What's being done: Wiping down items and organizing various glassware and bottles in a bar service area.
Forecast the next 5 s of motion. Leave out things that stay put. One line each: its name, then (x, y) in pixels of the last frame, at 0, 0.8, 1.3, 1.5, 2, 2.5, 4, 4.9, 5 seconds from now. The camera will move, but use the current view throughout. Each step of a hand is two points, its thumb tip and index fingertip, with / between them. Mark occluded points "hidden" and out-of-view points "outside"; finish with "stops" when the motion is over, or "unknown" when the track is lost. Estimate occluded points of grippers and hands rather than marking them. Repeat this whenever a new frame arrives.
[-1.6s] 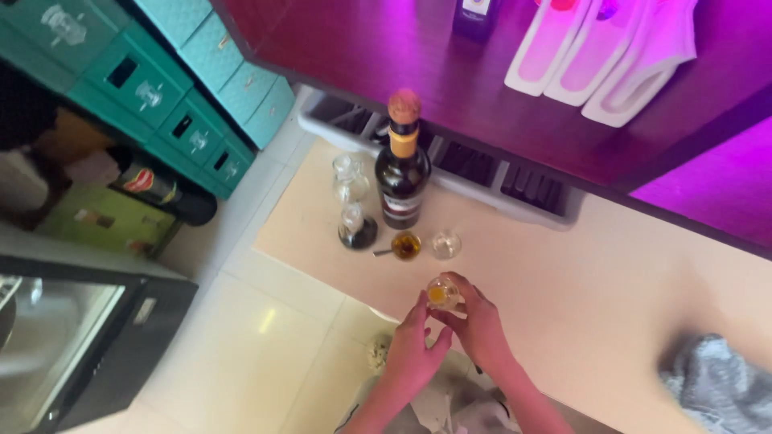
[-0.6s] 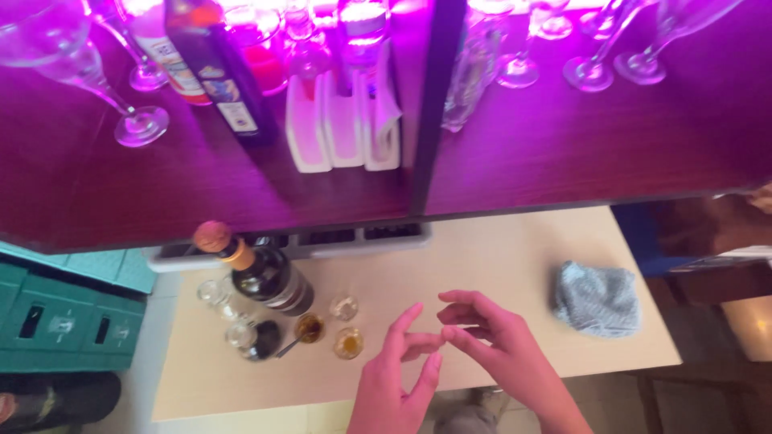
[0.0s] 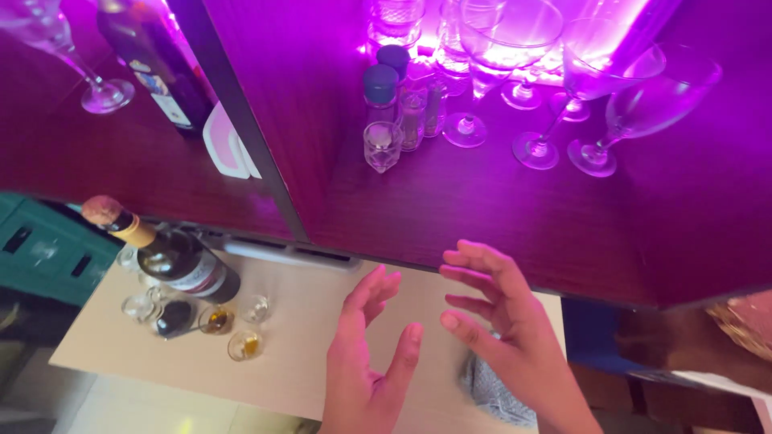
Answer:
empty faceted shot glass: (381, 146) (381, 146) (381, 146) (401, 144) (406, 170) (391, 315) (305, 322) stops
left hand: (414, 329)/(376, 268) (396, 202)/(355, 157) (398, 170)/(358, 121) (399, 174)/(373, 130) (404, 196)/(386, 154) (391, 348)/(363, 296) (319, 366)/(286, 320) (338, 341)/(357, 305) (363, 341)/(378, 303)
right hand: (445, 318)/(460, 245) (403, 205)/(414, 158) (418, 185)/(424, 142) (416, 192)/(429, 145) (421, 208)/(428, 161) (416, 340)/(406, 283) (302, 342)/(309, 305) (368, 337)/(375, 293) (392, 336)/(399, 289)

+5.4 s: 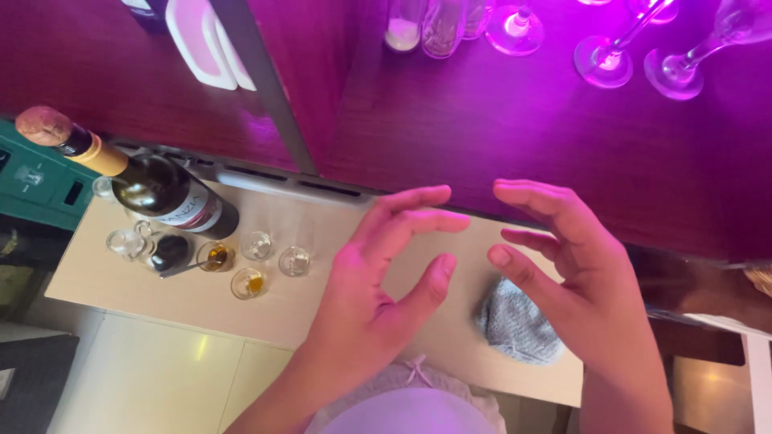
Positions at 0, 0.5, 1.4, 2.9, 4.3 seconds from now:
small clear glass shaker: (443, 27) (443, 27) (443, 27) (379, 267) (287, 291)
left hand: (449, 265)/(459, 221) (453, 103)/(443, 58) (426, 54)/outside (366, 302)/(346, 254) (262, 320)/(252, 288)
right hand: (496, 252)/(504, 191) (469, 116)/(477, 61) (434, 54)/outside (372, 297)/(357, 258) (293, 305)/(291, 273)

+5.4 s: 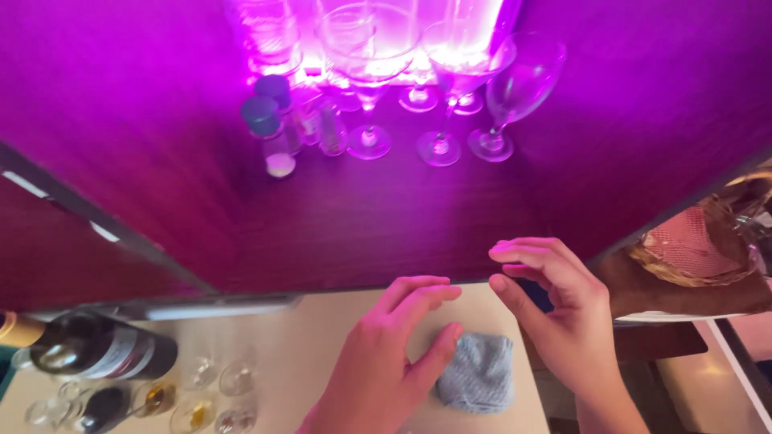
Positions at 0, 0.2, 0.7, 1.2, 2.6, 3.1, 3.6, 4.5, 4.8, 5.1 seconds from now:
martini glass: (461, 78) (461, 78) (461, 78) (464, 62) (462, 181) (429, 258) (378, 375) (317, 386) (319, 382) (316, 402)
left hand: (455, 330)/(453, 293) (467, 281)/(465, 252) (441, 130)/(406, 81) (449, 131)/(415, 81) unknown
right hand: (492, 282)/(493, 253) (500, 255)/(493, 220) (447, 136)/(466, 100) (432, 114)/(454, 75) (460, 223)/(461, 189) unknown

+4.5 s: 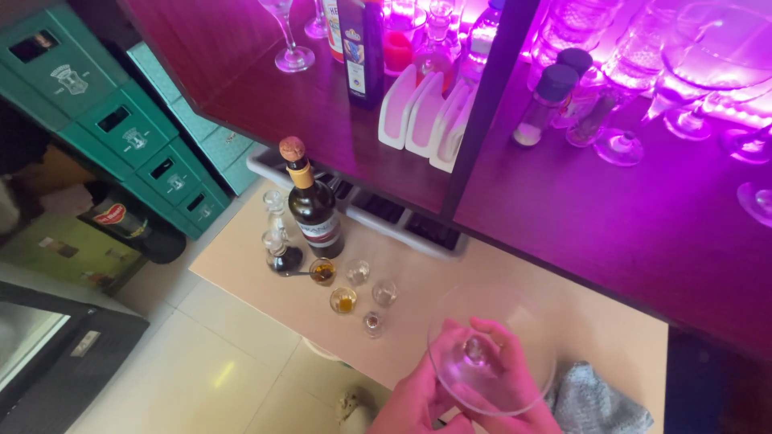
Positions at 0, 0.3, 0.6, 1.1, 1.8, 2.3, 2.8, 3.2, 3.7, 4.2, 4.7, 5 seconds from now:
martini glass: (485, 352) (473, 351) (462, 366) (429, 337) (430, 304) (448, 310) (462, 299) stops
wine glass: (759, 200) (759, 200) (759, 200) (759, 200) (759, 200) (759, 200) (759, 200) (759, 200) (759, 200) (759, 200) outside outside
left hand: (467, 414)/(456, 331) (464, 424)/(456, 336) (465, 423)/(439, 345) (436, 386)/(404, 325) (421, 346)/(422, 296) (410, 353)/(398, 282) (522, 366)/(551, 361) (708, 347)/(740, 333) outside outside outside outside
right hand: (458, 397)/(476, 321) (458, 388)/(469, 334) (444, 391)/(462, 330) (416, 358)/(430, 316) (414, 322)/(437, 288) (433, 340)/(475, 304) (524, 383)/(545, 343) (719, 353)/outside outside outside outside outside

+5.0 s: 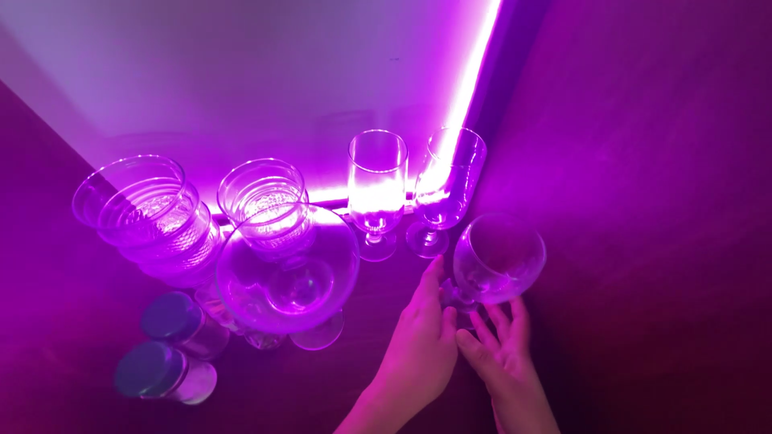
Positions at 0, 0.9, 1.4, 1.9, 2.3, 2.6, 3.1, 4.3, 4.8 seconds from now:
wine glass: (493, 264) (507, 321) outside outside outside outside outside outside outside
left hand: (450, 312)/(435, 257) (463, 347)/(448, 311) unknown
right hand: (465, 335)/(509, 285) (476, 377)/(513, 308) (546, 422)/(522, 400) outside outside outside outside outside outside

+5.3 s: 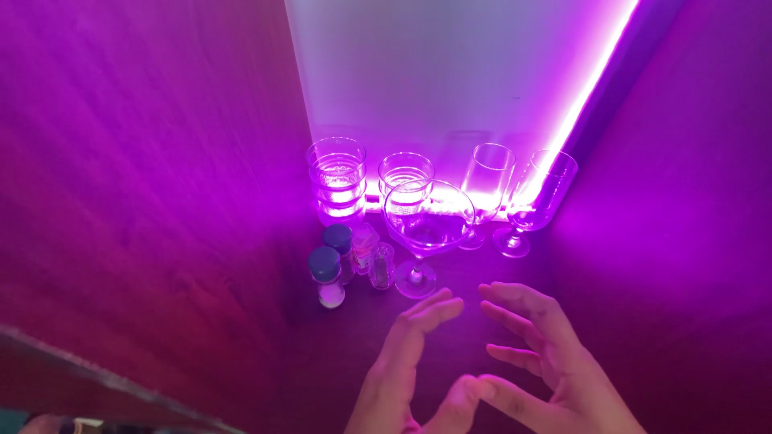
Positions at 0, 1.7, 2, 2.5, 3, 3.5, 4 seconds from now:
margarita glass: (426, 225) (472, 296) (517, 417) outside outside outside outside
left hand: (468, 378)/(456, 304) (439, 361)/(397, 275) outside/(404, 380) outside outside outside outside
right hand: (477, 378)/(493, 288) (472, 376)/(533, 277) (617, 419)/(597, 364) outside outside outside outside

